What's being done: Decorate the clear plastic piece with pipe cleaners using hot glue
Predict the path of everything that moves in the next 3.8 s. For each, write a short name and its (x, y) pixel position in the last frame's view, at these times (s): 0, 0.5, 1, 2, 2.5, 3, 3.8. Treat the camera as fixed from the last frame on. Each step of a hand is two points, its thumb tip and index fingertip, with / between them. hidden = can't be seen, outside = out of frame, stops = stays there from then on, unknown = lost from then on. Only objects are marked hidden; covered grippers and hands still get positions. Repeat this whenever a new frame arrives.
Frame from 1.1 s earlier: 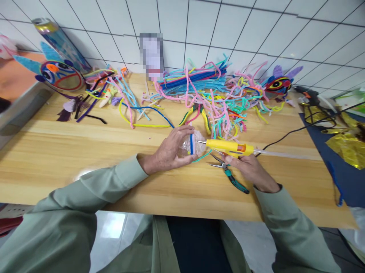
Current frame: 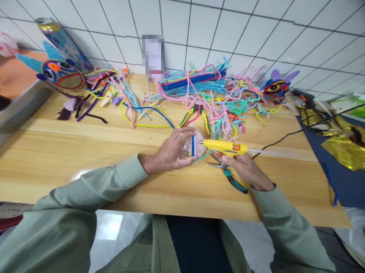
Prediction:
yellow hot glue gun: (226, 147) (228, 148) (227, 147) (256, 137) (274, 140) (281, 138) (281, 138)
right hand: (218, 156)/(211, 151) (220, 158)/(217, 156) (218, 157)/(214, 154) (244, 145)/(238, 143) (273, 145)/(271, 133) (292, 144)/(292, 132) (211, 144)/(204, 140)

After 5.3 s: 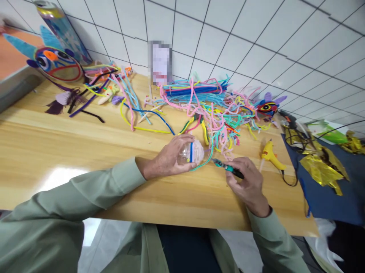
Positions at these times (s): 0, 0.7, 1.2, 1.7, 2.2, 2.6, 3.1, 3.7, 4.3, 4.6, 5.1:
clear plastic piece with pipe cleaner bands: (192, 152) (193, 157) (193, 156) (192, 157) (193, 159) (194, 159) (194, 160) (192, 156) (190, 153) stops
teal-handled needle-nose pliers: (226, 167) (227, 191) (227, 191) (227, 191) (227, 191) (227, 191) (227, 191) (227, 191) (227, 191) (227, 191) (224, 183)
left hand: (194, 165)/(197, 142) (194, 170)/(199, 148) (194, 169)/(200, 144) (195, 168)/(200, 146) (196, 171)/(201, 147) (195, 171)/(202, 147) (193, 172)/(201, 150) (194, 170)/(196, 145) (191, 167)/(194, 142) stops
right hand: (230, 169)/(224, 164) (226, 174)/(223, 171) (205, 155)/(202, 148) (200, 164)/(193, 151) (203, 166)/(194, 147) (203, 169)/(192, 150) (208, 155)/(197, 146) (197, 169)/(201, 151) (217, 157)/(219, 152) (221, 185)/(222, 168) (232, 184)/(226, 179)

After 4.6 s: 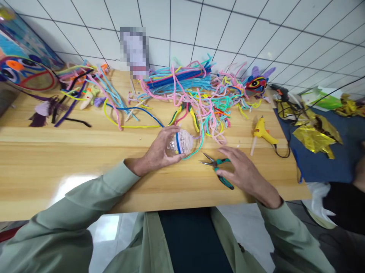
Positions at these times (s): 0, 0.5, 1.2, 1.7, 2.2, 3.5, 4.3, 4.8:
teal-handled needle-nose pliers: (216, 165) (218, 165) (201, 161) (200, 154) (199, 155) (199, 153) (201, 150) (202, 149)
right hand: (216, 168)/(215, 152) (227, 165)/(221, 161) (212, 160)/(206, 156) (210, 154)/(204, 150) (211, 154)/(204, 151) (210, 153)/(204, 148) (212, 150)/(206, 147) (213, 150)/(206, 147)

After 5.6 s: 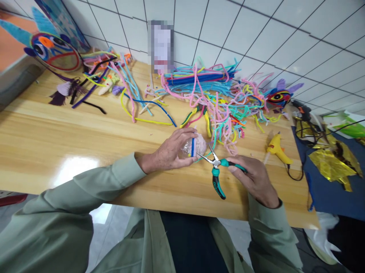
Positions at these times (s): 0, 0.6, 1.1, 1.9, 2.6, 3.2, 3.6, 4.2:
teal-handled needle-nose pliers: (218, 165) (214, 164) (215, 165) (215, 162) (217, 160) (219, 159) (234, 169) (240, 168)
right hand: (227, 166)/(220, 161) (224, 166)/(218, 162) (225, 166)/(219, 163) (225, 163)/(219, 160) (226, 162)/(219, 157) (229, 161)/(224, 156) (244, 171)/(240, 167) (197, 160)/(192, 149)

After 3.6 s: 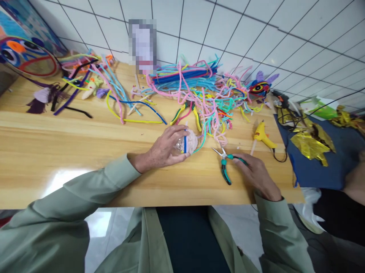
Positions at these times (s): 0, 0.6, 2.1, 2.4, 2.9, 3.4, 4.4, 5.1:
right hand: (235, 159)/(231, 157) (189, 153)/(183, 142) (188, 152)/(184, 135) (188, 152)/(184, 135) (187, 153)/(185, 135) (187, 152)/(185, 136) stops

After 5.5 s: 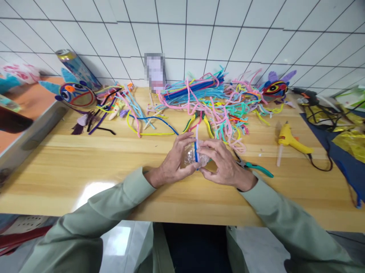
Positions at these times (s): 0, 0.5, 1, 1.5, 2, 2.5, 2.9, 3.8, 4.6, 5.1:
left hand: (199, 167)/(198, 141) (200, 168)/(196, 138) (198, 168)/(201, 142) (198, 169)/(202, 145) (200, 170)/(202, 145) (198, 167)/(203, 145) (198, 167)/(203, 145) (198, 164)/(202, 147) (198, 166)/(204, 148) (198, 168)/(207, 149)
right hand: (201, 166)/(195, 151) (203, 167)/(196, 152) (202, 167)/(196, 151) (203, 165)/(197, 153) (203, 165)/(199, 156) (204, 163)/(198, 153) (203, 162)/(197, 149) (201, 160)/(197, 153) (201, 138)/(201, 142) (202, 139)/(204, 145)

